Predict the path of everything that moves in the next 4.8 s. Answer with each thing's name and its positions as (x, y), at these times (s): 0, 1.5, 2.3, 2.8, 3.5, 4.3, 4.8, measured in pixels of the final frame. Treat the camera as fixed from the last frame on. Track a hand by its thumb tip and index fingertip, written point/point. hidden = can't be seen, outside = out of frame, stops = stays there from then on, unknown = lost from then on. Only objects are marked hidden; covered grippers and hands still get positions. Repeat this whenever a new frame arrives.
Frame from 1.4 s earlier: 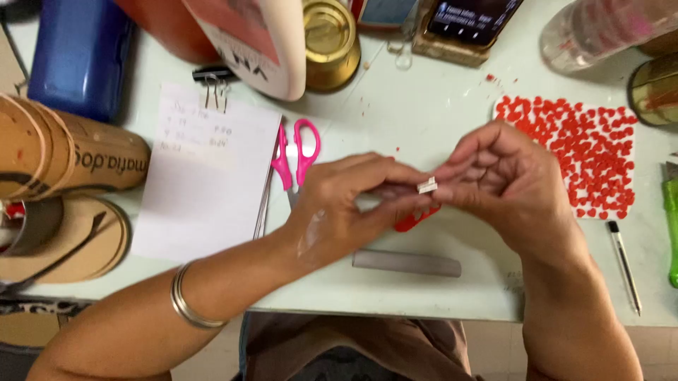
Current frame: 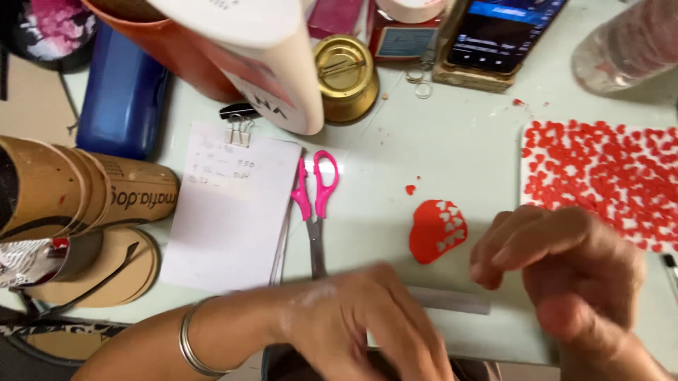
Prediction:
small metal heart cutter: hidden (450, 211) (470, 201) hidden hidden hidden hidden
tiny red clay heart: hidden hidden (433, 202) (434, 202) (442, 209) (537, 229) hidden
left hand: outside (431, 227)/(446, 197) (424, 212)/(434, 197) (424, 211)/(425, 205) (428, 207)/(427, 211) (446, 224)/(450, 216) (442, 208)/(443, 199)
right hand: (561, 314)/(504, 265) (462, 220)/(460, 202) (484, 204)/(472, 187) (436, 215)/(436, 193) (461, 218)/(457, 209) (559, 228)/(563, 245) (576, 189)/(576, 171)

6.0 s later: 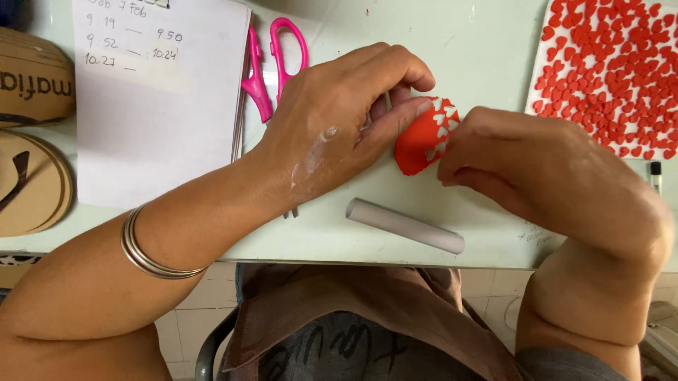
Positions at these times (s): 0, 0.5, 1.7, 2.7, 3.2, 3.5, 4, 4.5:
small metal heart cutter: hidden (461, 158) (442, 141) hidden hidden (431, 118) (434, 101) (413, 104)
left hand: (411, 101)/(417, 95) (409, 108)/(415, 101) (391, 119)/(398, 116) (385, 127)/(395, 117) (364, 156)/(395, 119) (409, 131)/(409, 96) (381, 109)/(394, 88) (386, 102)/(385, 100)
right hand: (457, 177)/(441, 178) (475, 167)/(482, 149) (444, 156)/(448, 134) (388, 182)/(383, 173) (361, 193)/(365, 182) (432, 119)/(448, 111) (444, 104)/(444, 94) (427, 106)/(423, 105)

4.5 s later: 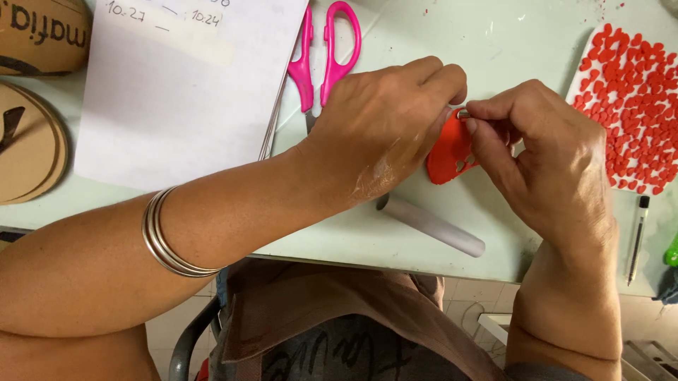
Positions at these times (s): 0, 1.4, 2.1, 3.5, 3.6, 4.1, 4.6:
small metal heart cutter: (463, 114) (502, 107) hidden hidden hidden (543, 151) (548, 119)
gray plastic rolling pin: (431, 224) (431, 224) (431, 224) (534, 62) stops
left hand: (441, 109)/(440, 107) (449, 114)/(464, 107) outside/(622, 368) (455, 363)/(461, 355) (455, 364)/(456, 355) (514, 158)/(524, 132) (520, 130)/(530, 111)
right hand: (476, 119)/(474, 118) (511, 109)/(517, 101) outside (513, 89)/(548, 72) (512, 93)/(543, 72) (547, 169)/(582, 138) (564, 128)/(561, 108)

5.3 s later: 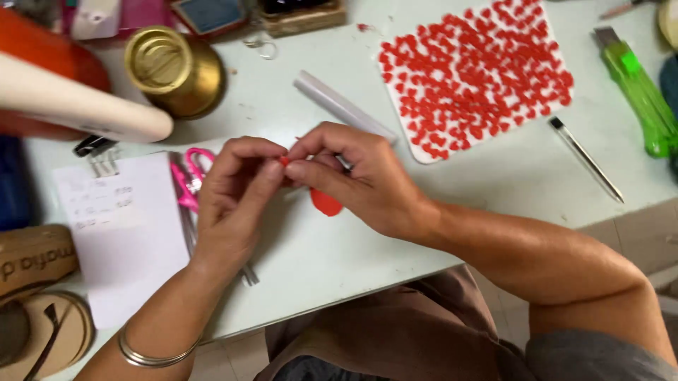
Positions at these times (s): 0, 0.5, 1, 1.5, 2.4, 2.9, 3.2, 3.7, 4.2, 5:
small metal heart cutter: (343, 162) (350, 159) (345, 159) (350, 157) (467, 151) (474, 147) (458, 123) (371, 152) (285, 180) (300, 173)
tiny red clay heart: (284, 161) (283, 162) (287, 161) (292, 165) (413, 156) (416, 156) (416, 156) hidden hidden hidden
left hand: (276, 166)/(280, 156) (279, 171)/(278, 158) (278, 173)/(281, 161) (286, 177)/(286, 160) (259, 167)/(278, 189) (260, 169)/(279, 192) (264, 169)/(274, 186) (219, 152)/(233, 171) (211, 160)/(225, 179) (221, 160)/(229, 179)
right hand: (291, 168)/(288, 162) (296, 164)/(296, 164) (298, 165)/(299, 162) (303, 162)/(307, 168) (420, 154)/(421, 155) (426, 151)/(432, 150) (468, 143)/(444, 126) (306, 181)/(295, 176) (298, 177)/(292, 177) (310, 179)/(312, 159)

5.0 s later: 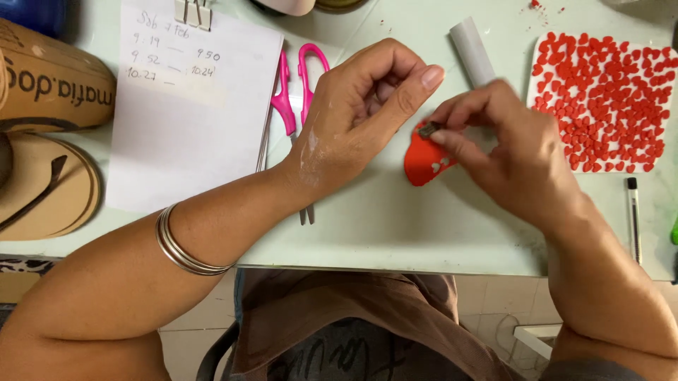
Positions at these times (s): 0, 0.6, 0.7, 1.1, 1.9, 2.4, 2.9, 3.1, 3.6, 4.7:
small metal heart cutter: (428, 130) (470, 109) (462, 118) (472, 133) hidden hidden hidden (483, 140) (521, 101) hidden
tiny red clay heart: hidden hidden hidden hidden hidden hidden hidden hidden (452, 102) (466, 94)
left hand: (433, 78)/(413, 105) (466, 136)/(478, 98) (461, 140)/(466, 106) (456, 154)/(469, 134) (419, 303)/(413, 291) (416, 308)/(428, 302) (454, 156)/(457, 139) (449, 149)/(456, 130) (444, 116)/(448, 93) (431, 109)/(430, 98)
right hand: (434, 141)/(456, 121) (472, 120)/(486, 90) (460, 129)/(474, 97) (474, 142)/(492, 119) (481, 256)/(470, 241) (484, 277)/(466, 263) (494, 164)/(508, 131) (510, 157)/(522, 122) (534, 101)/(524, 93) (493, 112)/(494, 101)

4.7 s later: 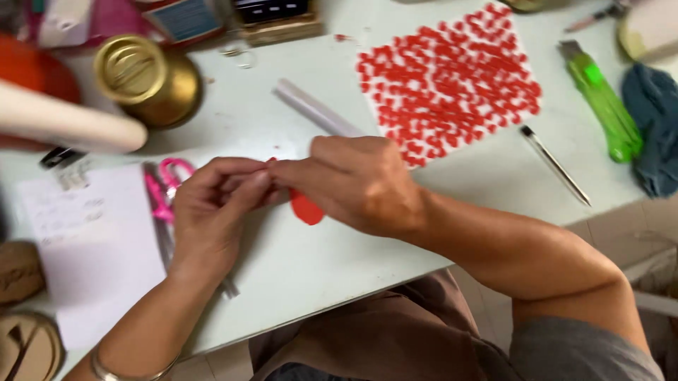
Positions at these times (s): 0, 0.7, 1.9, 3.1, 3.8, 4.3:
tiny red clay heart: (271, 162) (317, 181) hidden (378, 196) hidden hidden
left hand: (264, 179)/(265, 168) (266, 196)/(270, 191) (260, 182)/(266, 162) (264, 181)/(269, 168) stops
right hand: (278, 176)/(273, 168) (342, 171)/(321, 172) (366, 176)/(372, 175) (377, 207)/(384, 198) (394, 281)/(392, 268) (413, 279)/(405, 271)

